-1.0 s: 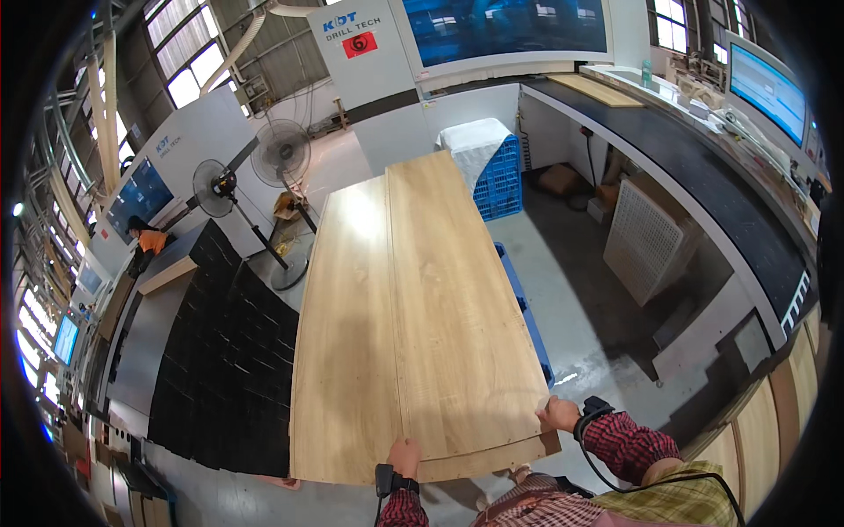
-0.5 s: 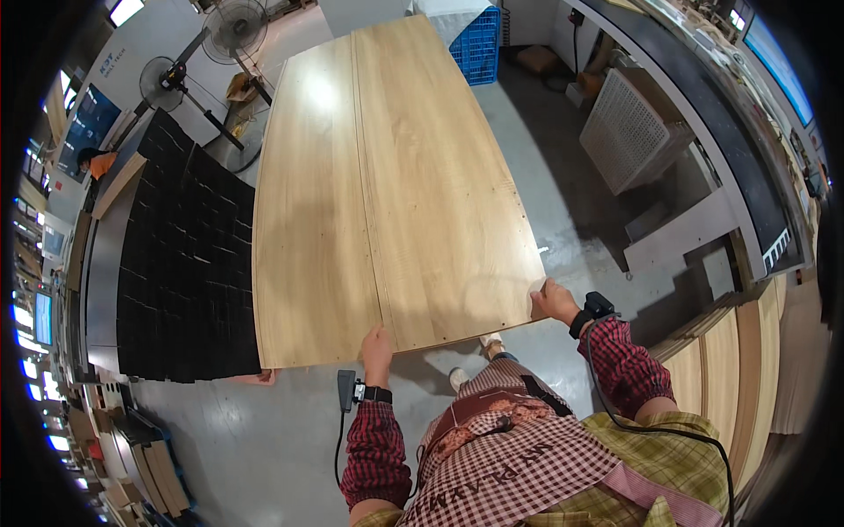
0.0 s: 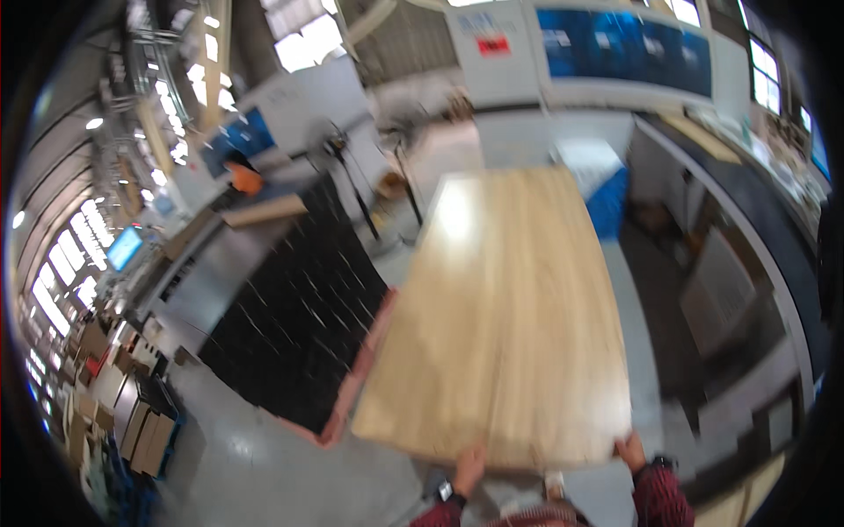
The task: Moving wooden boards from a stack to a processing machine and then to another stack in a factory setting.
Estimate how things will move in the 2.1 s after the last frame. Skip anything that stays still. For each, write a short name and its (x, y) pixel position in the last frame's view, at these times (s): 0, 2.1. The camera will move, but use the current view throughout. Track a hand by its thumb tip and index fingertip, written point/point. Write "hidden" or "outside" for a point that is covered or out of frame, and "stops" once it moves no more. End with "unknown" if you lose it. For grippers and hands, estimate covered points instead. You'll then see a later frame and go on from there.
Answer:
long light wooden board: (551, 303) (529, 292)
left hand: (479, 450)/(479, 448) (507, 462)/(509, 456)
right hand: (618, 439)/(620, 434) (640, 419)/(633, 423)

